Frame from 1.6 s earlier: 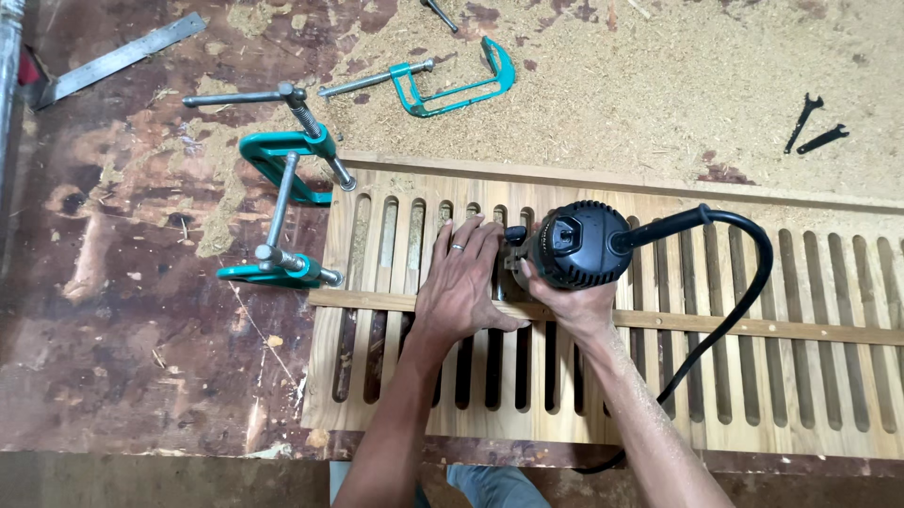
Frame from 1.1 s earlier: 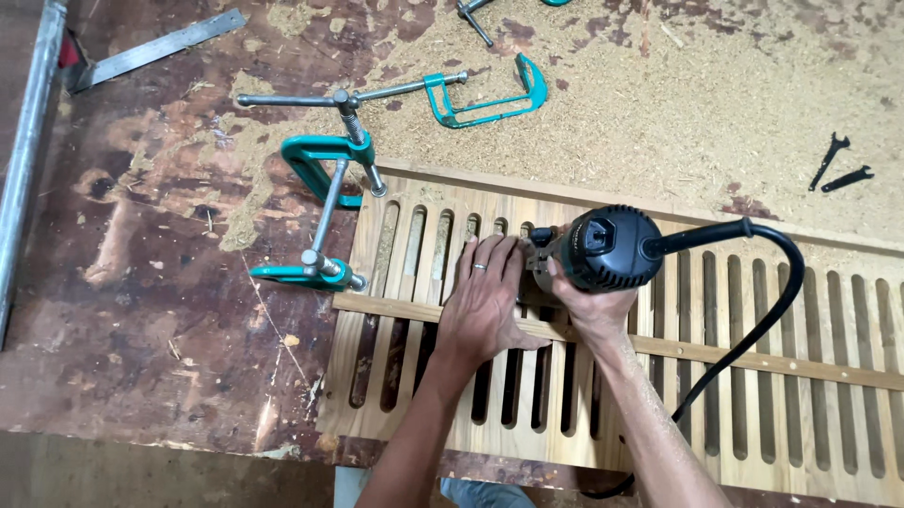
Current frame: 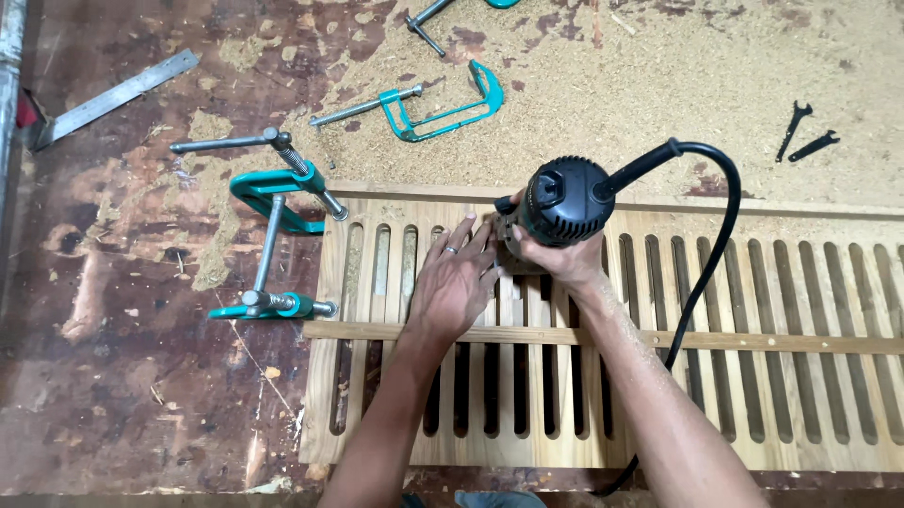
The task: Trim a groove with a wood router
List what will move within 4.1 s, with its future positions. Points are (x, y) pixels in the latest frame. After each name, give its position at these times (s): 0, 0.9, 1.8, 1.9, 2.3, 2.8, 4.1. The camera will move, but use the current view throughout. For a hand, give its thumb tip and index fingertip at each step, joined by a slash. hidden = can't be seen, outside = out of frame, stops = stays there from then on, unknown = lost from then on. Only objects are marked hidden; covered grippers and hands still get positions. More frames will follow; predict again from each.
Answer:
black and teal corded trim router: (557, 210) (563, 236) (546, 170) (543, 167) (521, 167) (517, 178) (523, 244)
left hand: (507, 271)/(501, 252) (513, 305)/(502, 277) (510, 262)/(497, 239) (511, 256)/(497, 239) (488, 256)/(477, 239) (479, 273)/(468, 247) (465, 301)/(466, 287)
right hand: (502, 230)/(517, 208) (509, 248)/(524, 235) (509, 156)/(524, 151) (502, 155)/(515, 152) (489, 158)/(502, 154) (484, 174)/(502, 172) (468, 253)/(488, 227)

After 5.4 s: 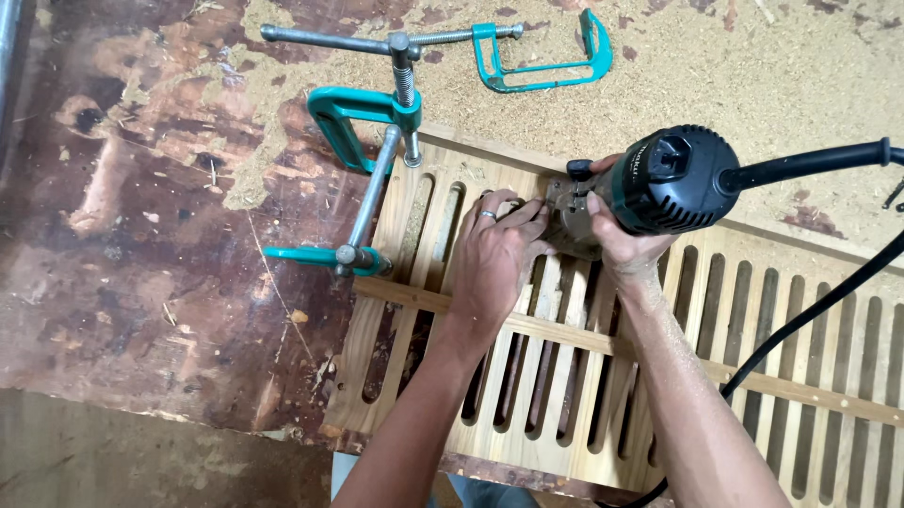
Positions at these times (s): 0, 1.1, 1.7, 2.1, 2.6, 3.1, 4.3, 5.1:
black and teal corded trim router: (643, 190) (635, 248) (633, 226) (637, 262) (637, 281) (632, 285) (641, 209) (660, 199)
left hand: (552, 252)/(550, 219) (575, 353)/(546, 267) (577, 367)/(584, 339) (533, 354)/(527, 252) (541, 353)/(546, 246) (541, 352)/(543, 246) (534, 351)/(540, 233) (542, 355)/(548, 233)
right hand: (580, 192)/(611, 166) (588, 264)/(631, 226) (590, 247)/(637, 209) (582, 274)/(629, 234) (565, 295)/(609, 250) (557, 293)/(602, 250) (579, 212)/(630, 172) (584, 215)/(617, 174)

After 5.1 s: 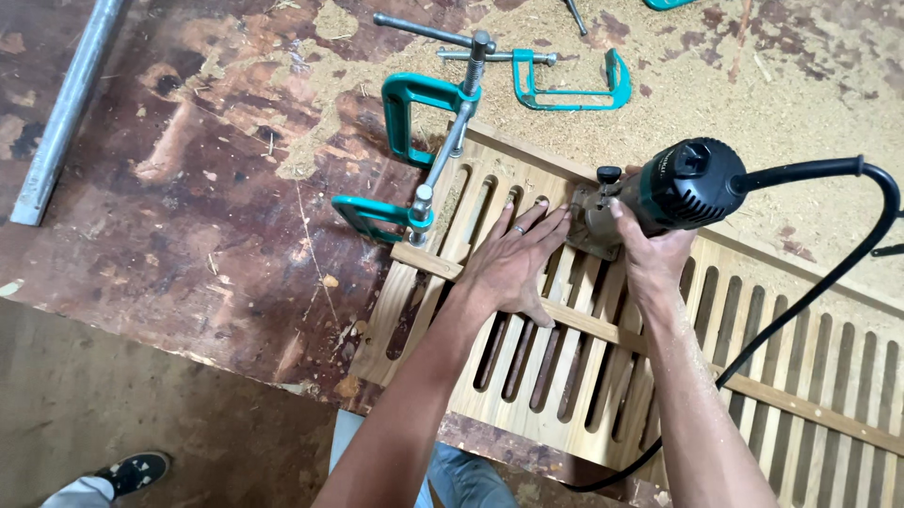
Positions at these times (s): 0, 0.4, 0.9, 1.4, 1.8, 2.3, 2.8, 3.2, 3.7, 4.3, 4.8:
black and teal corded trim router: (668, 195) (655, 231) (641, 265) (646, 245) (660, 196) (671, 194) (652, 245) (660, 218) (654, 177) (640, 156) (619, 151)
left hand: (551, 330)/(566, 223) (553, 329)/(566, 224) (549, 329)/(564, 233) (555, 329)/(558, 233) (555, 333)/(563, 225) (553, 333)/(571, 225) (556, 329)/(558, 263) (558, 328)/(562, 252) (569, 249)/(567, 233) (578, 229)/(567, 220) (555, 228)/(550, 213)
right hand: (603, 204)/(634, 172) (590, 243)/(627, 205) (579, 272)/(623, 235) (582, 251)/(634, 213) (592, 201)/(631, 171) (604, 199)/(641, 172) (589, 245)/(628, 217) (601, 215)/(630, 190) (619, 164)/(623, 157) (591, 146)/(608, 146) (582, 139)/(593, 132)

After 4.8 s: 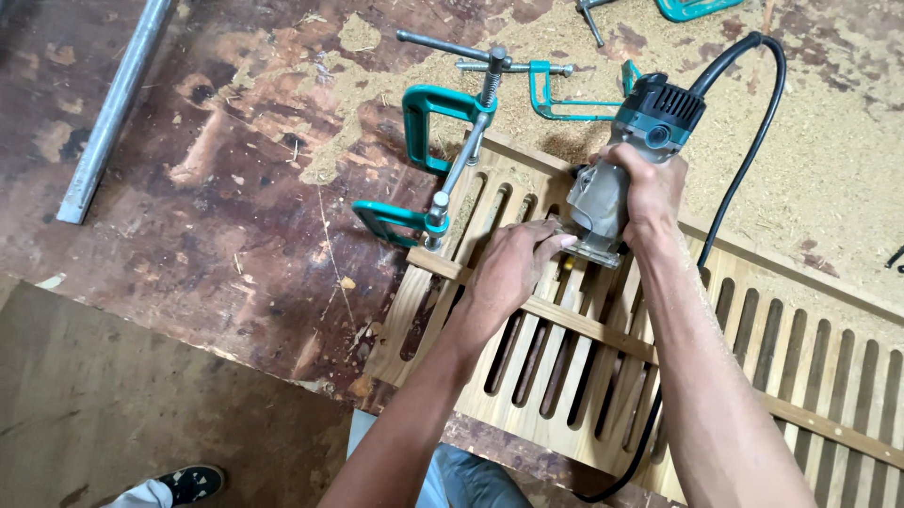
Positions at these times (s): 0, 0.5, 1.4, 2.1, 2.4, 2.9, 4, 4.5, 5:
black and teal corded trim router: (631, 162) (635, 166) (627, 233) (628, 222) (629, 211) (640, 189) (622, 244) (636, 212) (623, 240)
left hand: (567, 237)/(562, 222) (565, 243)/(560, 222) (547, 281)/(544, 256) (537, 272)/(539, 256) (542, 258)/(544, 246) (547, 235)/(551, 232) (542, 291)/(538, 265) (557, 331)/(563, 311) (541, 332)/(547, 224)
right hand: (594, 150)/(606, 144) (595, 154)/(611, 148) (573, 225)/(595, 206) (570, 213)/(599, 196) (573, 203)/(596, 189) (586, 186)/(605, 173) (563, 246)/(610, 216) (585, 219)/(616, 188) (562, 248)/(601, 214)

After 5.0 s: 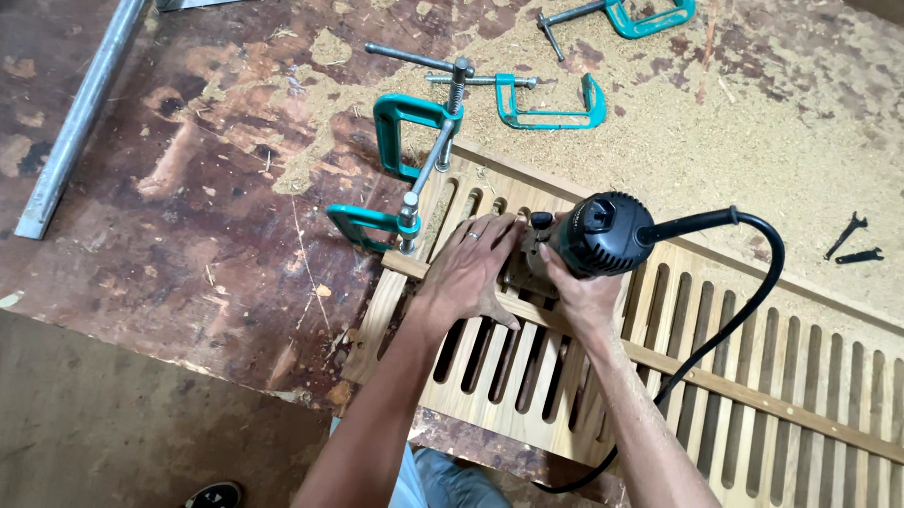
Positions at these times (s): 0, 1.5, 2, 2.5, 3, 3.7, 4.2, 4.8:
black and teal corded trim router: (590, 241) (592, 244) (603, 206) (601, 190) (605, 192) (594, 240) (595, 261) (587, 239)
right hand: (535, 251)/(569, 218) (533, 245)/(575, 214) (546, 206)/(601, 183) (550, 192)/(588, 170) (561, 196)/(608, 159) (535, 240)/(571, 213) (530, 262)/(562, 235) (534, 238)/(570, 211)

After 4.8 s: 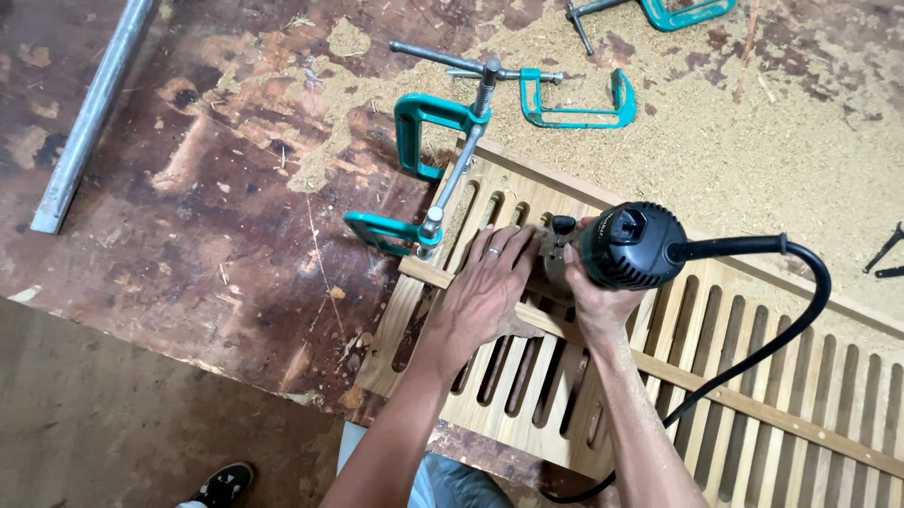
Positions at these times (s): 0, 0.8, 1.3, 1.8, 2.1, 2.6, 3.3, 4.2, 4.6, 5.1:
black and teal corded trim router: (614, 251) (633, 207) (626, 232) (617, 254) (624, 255) (607, 272) (626, 219) (633, 186) (630, 176) (605, 167)
left hand: (532, 337)/(537, 246) (545, 274)/(550, 237) (542, 286)/(543, 248) (529, 242)/(532, 197) (517, 227)/(504, 191) (501, 265)/(526, 236) (541, 266)/(549, 223) (557, 259)/(551, 223) (564, 249)/(556, 224) (550, 239)/(536, 221)
right hand: (557, 248)/(597, 221) (577, 208)/(604, 187) (573, 231)/(596, 219) (565, 252)/(585, 241) (572, 253)/(596, 236) (553, 275)/(584, 248) (569, 216)/(591, 197) (598, 170)/(609, 165) (602, 149)/(613, 151) (569, 138)/(584, 140)

